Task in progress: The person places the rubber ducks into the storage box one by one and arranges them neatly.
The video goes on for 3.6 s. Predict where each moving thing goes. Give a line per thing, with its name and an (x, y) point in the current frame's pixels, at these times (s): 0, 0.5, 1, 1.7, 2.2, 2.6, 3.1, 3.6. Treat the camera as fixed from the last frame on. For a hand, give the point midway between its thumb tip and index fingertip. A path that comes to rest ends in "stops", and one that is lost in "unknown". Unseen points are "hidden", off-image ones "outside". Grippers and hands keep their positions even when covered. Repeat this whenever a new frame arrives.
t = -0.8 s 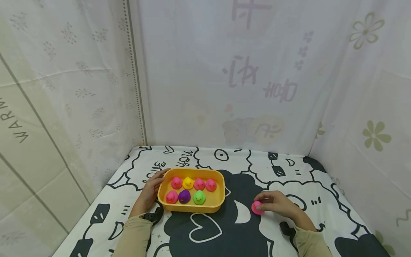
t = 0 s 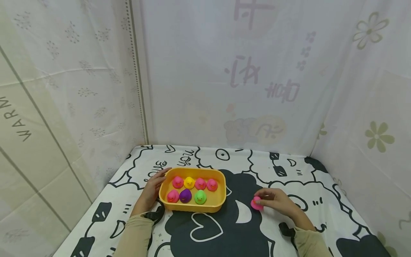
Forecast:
pink rubber duck: (258, 203) (252, 197) (235, 183) (215, 187) (214, 196) (213, 199) stops
right hand: (252, 201) (245, 194) (228, 181) (207, 187) (205, 194) (206, 199) (205, 195) (206, 189)

